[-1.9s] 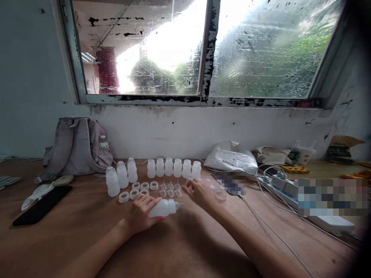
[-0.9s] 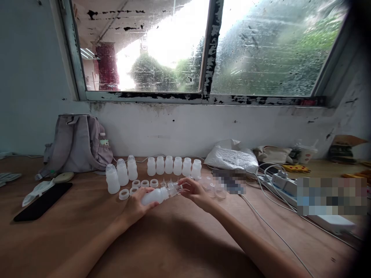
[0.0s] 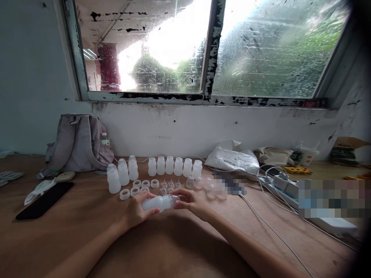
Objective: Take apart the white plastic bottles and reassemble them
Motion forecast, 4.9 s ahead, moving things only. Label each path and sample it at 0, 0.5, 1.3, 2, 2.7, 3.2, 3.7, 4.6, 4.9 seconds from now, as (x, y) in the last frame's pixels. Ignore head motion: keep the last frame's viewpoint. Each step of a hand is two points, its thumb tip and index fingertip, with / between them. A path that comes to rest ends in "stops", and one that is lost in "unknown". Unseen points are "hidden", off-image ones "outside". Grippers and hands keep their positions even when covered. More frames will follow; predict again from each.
white plastic baby bottle with nipple: (157, 204) (158, 210) (160, 199) (151, 171) (142, 167) stops
clear plastic bottle cap: (173, 202) (173, 209) (161, 185) (150, 158) (145, 158) (142, 158) stops
white plastic screw ring: (145, 191) (145, 191) (145, 191) (145, 191) (145, 191) (145, 192) (145, 192) (161, 209) (160, 211)
clear silicone nipple: (179, 190) (179, 190) (179, 190) (179, 190) (179, 190) (179, 190) (172, 194) (162, 208) (161, 209)
left hand: (159, 209)/(157, 199) (160, 216)/(158, 204) (162, 213)/(162, 199) (153, 157)/(150, 155) (145, 156)/(142, 155) (151, 187)/(149, 186) (147, 197)/(147, 193) (163, 213)/(162, 204) (163, 215)/(162, 206)
right hand: (177, 204)/(173, 195) (176, 216)/(174, 204) (174, 203)/(167, 196) (174, 203)/(170, 198) (173, 204)/(170, 200) (182, 193)/(178, 192) (175, 206)/(167, 196) (174, 208)/(171, 192) (174, 208)/(171, 192)

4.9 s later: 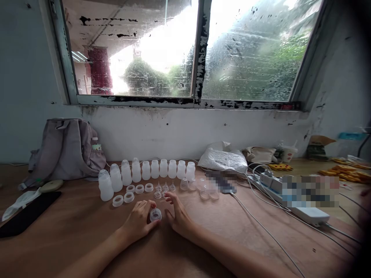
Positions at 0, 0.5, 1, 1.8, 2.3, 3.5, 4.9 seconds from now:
white plastic bottle body: (146, 171) (146, 171) (146, 171) (146, 171) (146, 171) (146, 171) (150, 194)
white plastic screw ring: (155, 215) (156, 216) (157, 205) (157, 200) (159, 201) (155, 195) (163, 187)
clear silicone nipple: (156, 214) (157, 215) (158, 204) (159, 198) (160, 200) (159, 195) (167, 187)
left hand: (158, 220)/(156, 210) (158, 213)/(160, 206) (158, 197)/(159, 201) (158, 204)/(160, 195) (155, 207)/(159, 198) (150, 188)/(153, 183) (153, 200)/(150, 187)
right hand: (169, 211)/(165, 195) (171, 214)/(163, 198) (163, 207)/(158, 201) (162, 200)/(161, 198) (162, 203)/(159, 198) (162, 193)/(163, 195) (169, 187)/(168, 185)

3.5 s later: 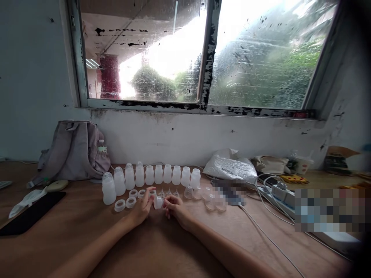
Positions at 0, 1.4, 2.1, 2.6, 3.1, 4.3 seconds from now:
white plastic bottle body: (150, 175) (153, 200) (153, 206) (154, 206) stops
white plastic screw ring: (158, 202) (167, 194) (163, 199) (164, 200) (165, 203) (165, 200)
clear silicone nipple: (162, 202) (170, 194) (168, 197) (169, 196) (170, 198) (171, 195)
left hand: (153, 194)/(156, 189) (155, 207)/(153, 193) (152, 211)/(156, 195) (154, 213)/(157, 196) (159, 214)/(160, 201) (158, 211)/(158, 202)
right hand: (165, 200)/(166, 202) (173, 194)/(172, 192) (169, 196)/(169, 195) (168, 195)/(170, 201) (167, 203)/(165, 198) (189, 190)/(186, 186)

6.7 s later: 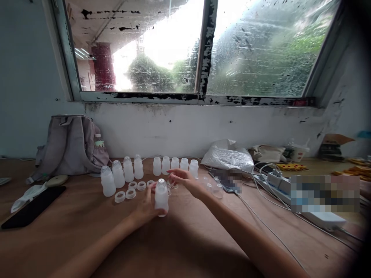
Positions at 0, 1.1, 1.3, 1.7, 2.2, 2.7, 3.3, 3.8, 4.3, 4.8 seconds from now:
white plastic bottle body: (161, 200) (148, 167) (143, 165) stops
clear plastic bottle cap: (161, 185) hidden hidden (138, 158) stops
white plastic screw ring: (161, 191) hidden hidden (138, 162) stops
white plastic screw ring: (151, 185) (151, 185) (151, 185) (151, 185) (151, 185) (158, 193) (167, 206) (168, 206) (168, 205) (170, 200)
clear silicone nipple: (175, 185) (175, 185) (175, 185) (175, 185) (177, 184) (171, 200) (170, 201) (170, 202) (168, 203) (171, 199)
left hand: (166, 206)/(158, 183) (152, 158)/(149, 155) (152, 155)/(149, 151) (154, 169)/(156, 167) (153, 190)/(154, 187) (163, 191)/(160, 192) (173, 212)/(172, 198) (169, 199)/(170, 201) (166, 194)/(169, 199) (172, 202)/(173, 196)
right hand: (172, 176)/(167, 172) (179, 184)/(174, 181) (178, 184)/(175, 182) (177, 184)/(175, 182) (177, 182)/(178, 184) (173, 204)/(169, 202) (179, 199)/(172, 195) (178, 202)/(170, 196) (174, 205)/(172, 202) (175, 201)/(174, 196)

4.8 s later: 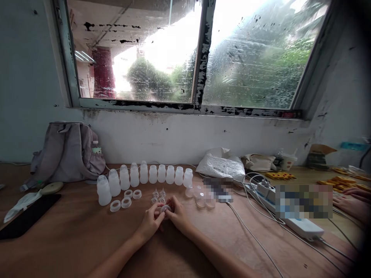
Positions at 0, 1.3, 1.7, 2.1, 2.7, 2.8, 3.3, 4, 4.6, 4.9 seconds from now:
white plastic bottle body: (153, 174) (153, 174) (153, 174) (153, 174) (153, 174) (152, 175) (169, 193) (165, 203) stops
white plastic screw ring: (164, 210) (167, 212) (165, 211) (158, 203) (141, 192) (141, 192) (144, 194) (153, 198) stops
clear silicone nipple: (165, 208) (167, 210) (163, 210) (154, 202) hidden hidden hidden hidden hidden hidden
left hand: (166, 212)/(166, 206) (167, 216)/(170, 209) (163, 207)/(163, 204) (155, 199)/(155, 199) (139, 191)/(140, 190) (139, 191)/(140, 190) (142, 192)/(143, 193) (150, 195)/(151, 198) (150, 196)/(150, 203) (150, 200)/(151, 192)
right hand: (168, 210)/(167, 206) (170, 212)/(169, 209) (166, 210)/(167, 207) (166, 207)/(167, 200) (156, 175)/(154, 167) (155, 174)/(154, 169) (171, 188)/(173, 181) (166, 210)/(166, 198) stops

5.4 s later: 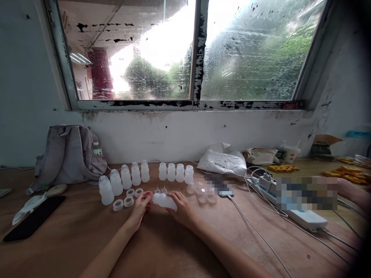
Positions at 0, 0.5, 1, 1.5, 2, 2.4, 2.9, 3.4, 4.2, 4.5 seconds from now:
white plastic bottle body: (166, 202) (166, 202) (164, 205) (159, 216) (159, 216) (161, 208) (155, 211) (162, 218) (166, 225) (167, 225)
clear plastic bottle cap: (202, 198) (202, 198) (202, 198) (202, 198) (202, 198) (202, 198) (201, 196) (182, 185) (174, 199) (174, 202)
white plastic screw ring: (156, 198) (155, 199) (153, 201) (153, 199) (154, 197) (154, 195) (155, 194) (166, 200) (172, 206) (172, 208)
clear silicone nipple: hidden hidden hidden hidden hidden (150, 188) (155, 185) (169, 191) (174, 198) (175, 200)
left hand: (151, 194)/(151, 192) (151, 195)/(151, 194) (151, 194)/(155, 193) (152, 199)/(155, 204) (151, 199)/(154, 202) (156, 198)/(160, 198) (152, 195)/(160, 198) (163, 201)/(168, 202) (174, 217)/(174, 207) (176, 222)/(175, 209)
right hand: (168, 208)/(166, 196) (168, 208)/(165, 196) (164, 211)/(164, 201) (158, 226)/(160, 209) (156, 222)/(161, 211) (167, 202)/(163, 204) (199, 190)/(202, 190) (187, 182)/(184, 182) (177, 191)/(174, 191) (177, 192)/(175, 195)

